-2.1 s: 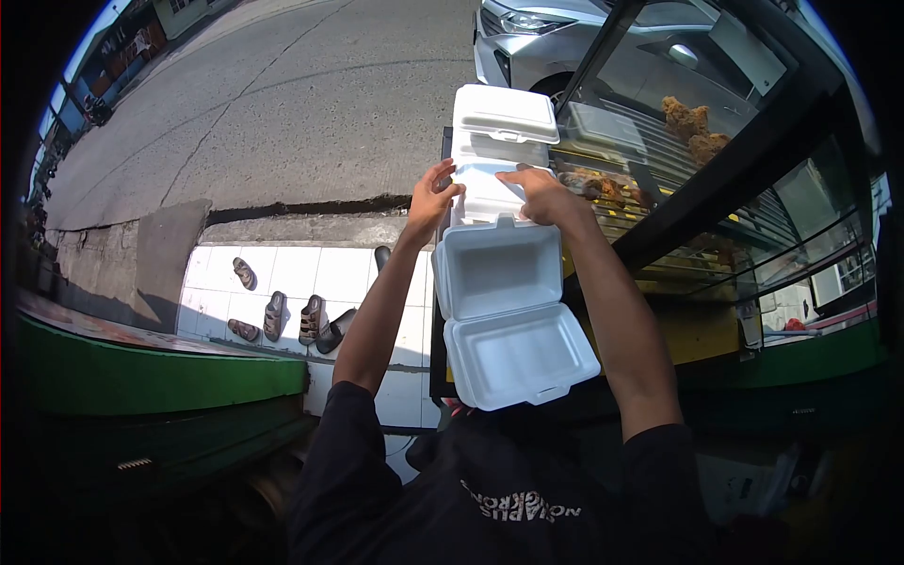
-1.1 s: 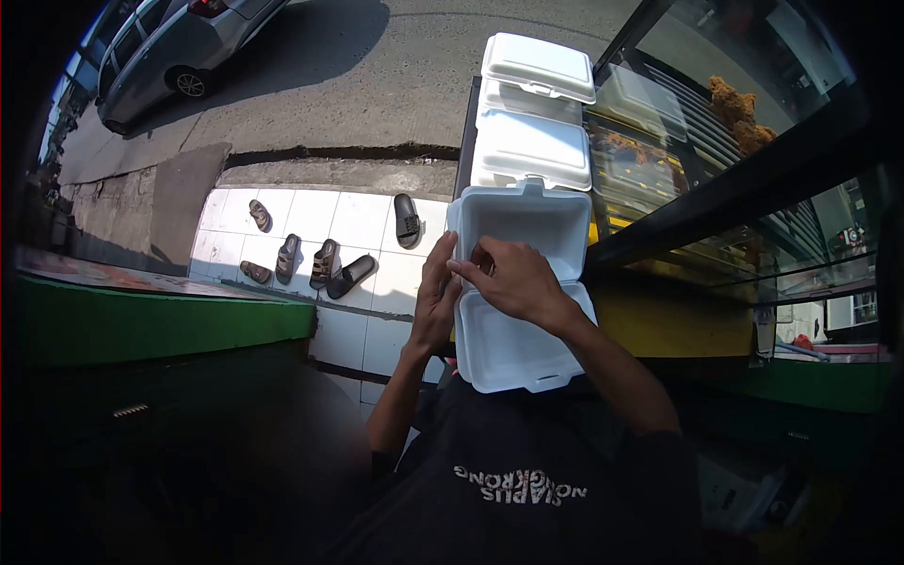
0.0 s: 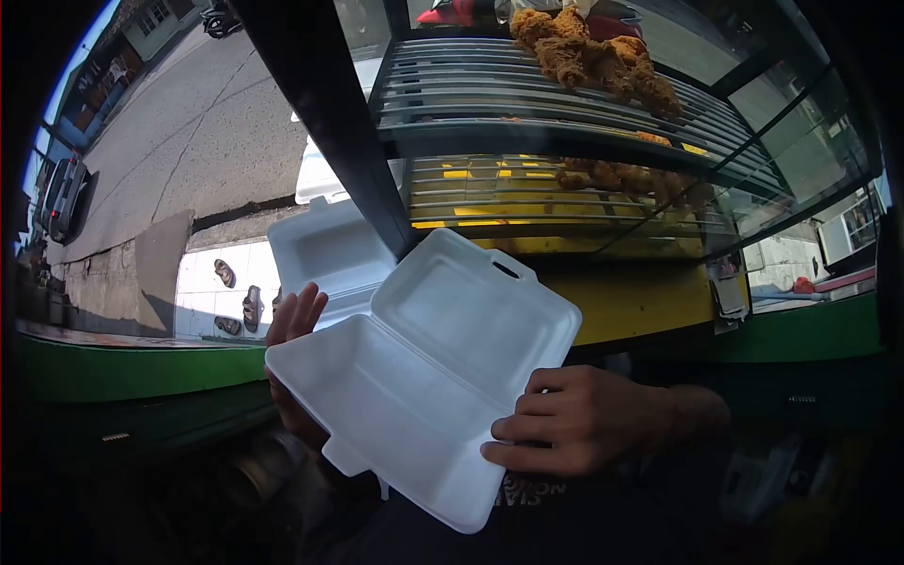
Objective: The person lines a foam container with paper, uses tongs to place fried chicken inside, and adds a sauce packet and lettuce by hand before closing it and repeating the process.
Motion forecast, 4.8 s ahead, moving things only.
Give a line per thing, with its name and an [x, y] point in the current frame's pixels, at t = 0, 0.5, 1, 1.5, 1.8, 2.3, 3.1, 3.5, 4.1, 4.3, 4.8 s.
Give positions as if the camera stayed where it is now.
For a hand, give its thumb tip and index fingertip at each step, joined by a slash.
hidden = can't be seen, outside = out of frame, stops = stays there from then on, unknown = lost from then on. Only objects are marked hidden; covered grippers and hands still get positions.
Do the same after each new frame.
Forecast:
white foam clamshell container: [431, 370] [594, 332] [581, 319] [583, 326] [594, 328] [590, 331] [593, 331] [613, 311] [611, 313] [628, 322] [636, 319]
sliding glass door: [734, 169] [734, 169] [734, 169] [734, 169] [734, 169] [746, 196] [633, 182] stops
left hand: [268, 363]/[294, 294] [538, 341]/[531, 331] [541, 345]/[538, 343] [548, 367]/[551, 360] [582, 371]/[571, 359] [595, 364]/[570, 354] [605, 358]/[589, 352] [617, 343]/[591, 342] [606, 363]/[602, 372] [605, 364]/[602, 371] [627, 363]/[618, 362]
right hand: [521, 454]/[502, 443] [647, 340]/[635, 327] [630, 350]/[620, 339] [619, 319]/[606, 315] [642, 312]/[636, 302] [771, 237]/[784, 217] [704, 256]/[719, 209] [677, 302]/[670, 295] [725, 304]/[728, 298] [721, 300]/[724, 298] [718, 300]/[721, 301]

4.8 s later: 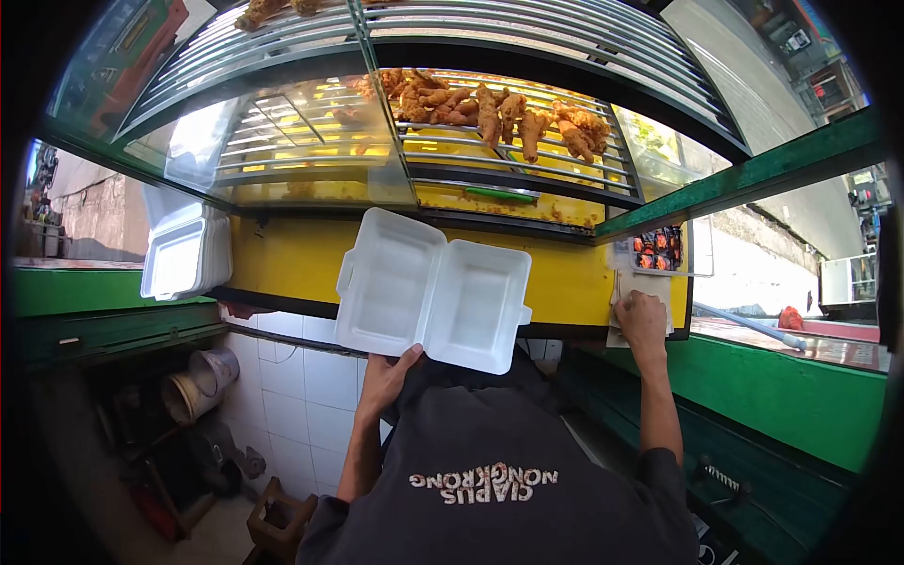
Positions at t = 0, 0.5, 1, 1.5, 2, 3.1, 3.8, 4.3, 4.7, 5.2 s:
white foam clamshell container: [435, 292] [430, 293] [423, 295] [427, 290] [432, 287] hidden [434, 285] [436, 281] [431, 282] [378, 281]
brown paper sheet: [638, 292] [638, 292] [642, 291] [644, 292] [641, 292] [642, 288] [640, 290] [640, 296] [650, 289] [470, 296]
left hand: [418, 346]/[416, 342] [410, 349]/[414, 371] [410, 344]/[399, 380] [492, 320]/[487, 298] [494, 330]/[491, 300] unknown
right hand: [626, 301]/[633, 304] [629, 303]/[635, 304] [632, 301]/[636, 302] [638, 299]/[636, 296] [630, 311]/[632, 296] [626, 298]/[628, 293] [625, 305]/[628, 293] [657, 289]/[661, 281] [686, 317]/[691, 303] [499, 355]/[511, 309]

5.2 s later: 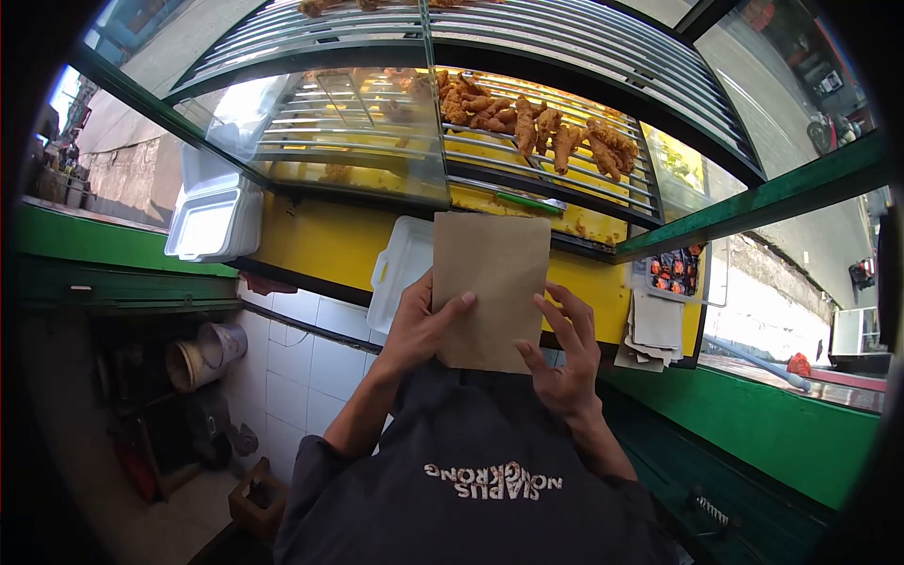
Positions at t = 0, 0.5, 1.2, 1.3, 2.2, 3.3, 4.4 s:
white foam clamshell container: [404, 266] [404, 266] [462, 296] [462, 298] [468, 286] [378, 300] [391, 264]
brown paper sheet: [490, 290] [509, 294] [520, 298] [518, 299] [500, 298] [426, 309] [442, 289]
metal tongs with green grips: [518, 199] [518, 199] [518, 199] [518, 199] [518, 199] [492, 189] [619, 218]
left hand: [472, 291]/[472, 273] [481, 295]/[474, 267] [489, 311]/[494, 284] [489, 311]/[496, 280] [480, 412]/[469, 391] [389, 338]/[392, 328] [395, 312]/[401, 310]
right hand: [510, 349]/[527, 305] [537, 307]/[538, 295] [546, 307]/[538, 292] [546, 308]/[536, 284] [520, 335]/[521, 279] [486, 195]/[512, 166] [629, 277]/[652, 280]

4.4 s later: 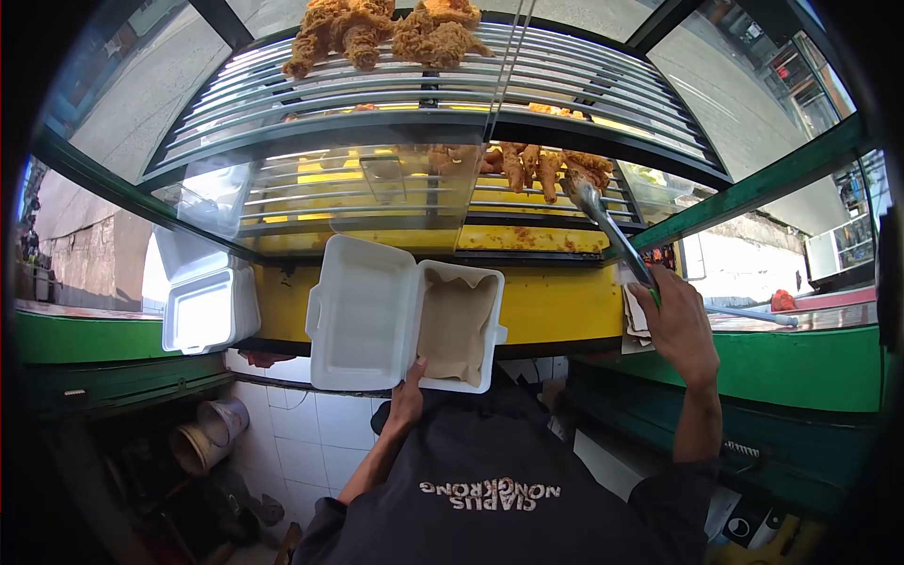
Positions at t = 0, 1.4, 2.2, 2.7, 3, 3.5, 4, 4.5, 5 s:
metal tongs with green grips: [616, 237] [523, 331] [520, 315] [531, 310] [530, 314] [647, 220] [634, 189] [599, 294] [542, 320]
fried chicken piece: [579, 181] [444, 317] [448, 306] [448, 301] [449, 303] [455, 303] stops
fried chicken piece: hidden [582, 165] [582, 165] [582, 165] [582, 165] [582, 165] [584, 169] [511, 248] [459, 298]
left hand: [421, 360]/[421, 356] [430, 372]/[429, 366] [429, 379]/[434, 375] [427, 386]/[436, 378] [430, 385]/[439, 374] [430, 386]/[437, 374] [428, 382]/[437, 378] stops
right hand: [636, 287]/[652, 283] [573, 357]/[575, 323] [571, 340]/[570, 307] [578, 335]/[578, 304] [576, 337]/[575, 305] [665, 267]/[689, 243] [651, 225]/[667, 195] [647, 346]/[662, 295] [578, 351]/[582, 312]

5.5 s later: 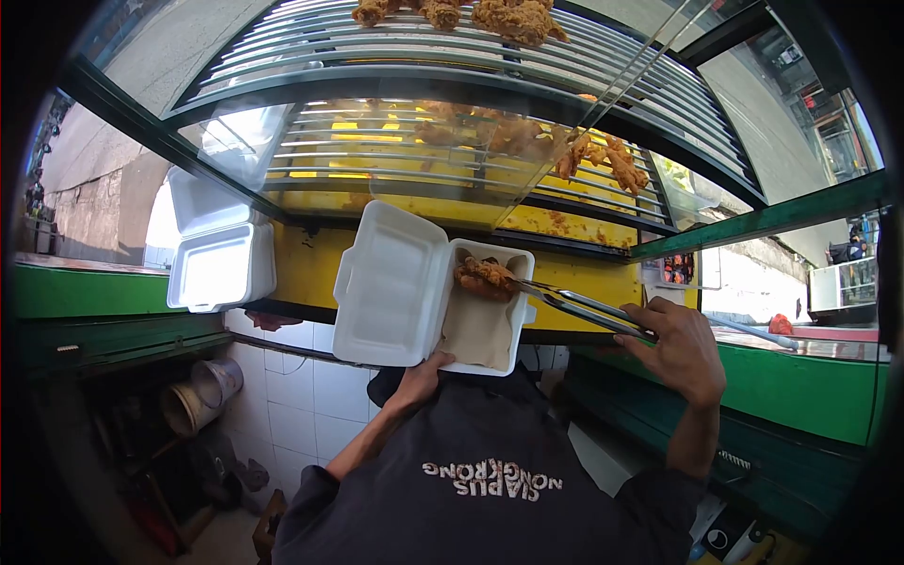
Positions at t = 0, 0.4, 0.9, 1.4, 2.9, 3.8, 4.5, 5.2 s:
white foam clamshell container: [435, 292] [427, 288] [398, 289] [385, 297] [499, 305] [574, 312] [570, 307] [561, 307]
sliding glass door: [403, 110] [403, 110] [403, 110] [418, 96] [630, 148] [626, 160] stops
brown paper sheet: [480, 321] [470, 318] [447, 315] [429, 315] [537, 334] [603, 338] [592, 336] [584, 331]
metal tongs with green grips: [582, 307] [598, 254] [531, 217] hidden [569, 219] stops
fried chicken piece: [480, 288] [470, 284] [444, 280] [427, 283] [543, 302] [605, 305] [603, 304] [594, 305]
fried chicken piece: [489, 273] [481, 271] [454, 267] [439, 272] [545, 293] [603, 295] [601, 293] [592, 294]
black and red sauce packet: hidden hidden hidden hidden hidden [689, 240] [647, 346] [597, 346]
left hand: [447, 357]/[452, 356] [440, 357]/[439, 356] [416, 353]/[419, 351] [400, 357]/[400, 358] [501, 370]/[504, 364] [584, 367]/[575, 371] [575, 371]/[574, 366] [566, 369]/[564, 366]
right hand: [627, 339]/[634, 311] [624, 290]/[633, 271] [530, 223]/[548, 200] [460, 199]/[515, 155] [720, 245]/[746, 234] [674, 263]/[680, 253] [665, 339]/[661, 333] [679, 323]/[671, 316]

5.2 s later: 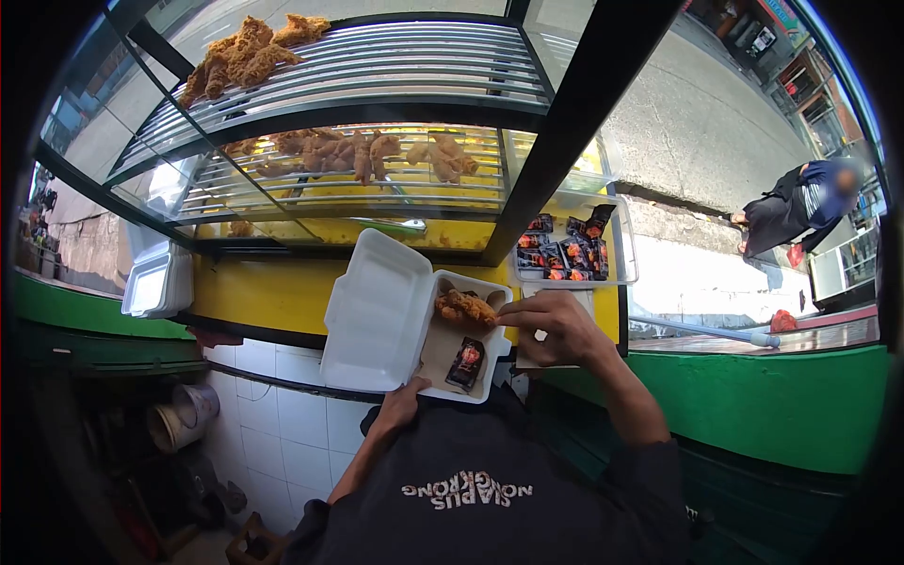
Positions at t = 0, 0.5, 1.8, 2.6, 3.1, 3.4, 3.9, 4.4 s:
white foam clamshell container: [417, 319] [399, 321] [384, 324] [435, 313] [439, 311] [439, 311] [433, 314] [408, 318]
brown paper sheet: [448, 346] [429, 345] [419, 345] [465, 345] [469, 338] [470, 365] [458, 372] [477, 368]
fried chicken piece: [459, 316] [440, 311] [425, 312] [482, 310] [484, 306] [479, 302] [479, 307] [450, 302]
fried chicken piece: [469, 307] [447, 299] [433, 299] [492, 299] [493, 295] [490, 293] [488, 296] [460, 293]
black and red sauce packet: [466, 363] [451, 352] [440, 352] [486, 356] [490, 350] [484, 360] hidden hidden
lettuce leaf: hidden hidden hidden [597, 160] [588, 208] [485, 332] [473, 345] [451, 342]
left hand: [423, 386]/[428, 384] [415, 389]/[419, 384] [404, 389]/[413, 388] [445, 378]/[446, 379] [453, 378]/[451, 377] [457, 380]/[458, 378] [451, 387]/[455, 383] [437, 392]/[437, 382]
right hand: [530, 328]/[507, 319] [581, 162]/[569, 142] [580, 163]/[578, 157] [602, 147]/[605, 146] [607, 213]/[608, 205] [512, 335]/[514, 322] [498, 363]/[499, 342] [498, 341]/[500, 321]

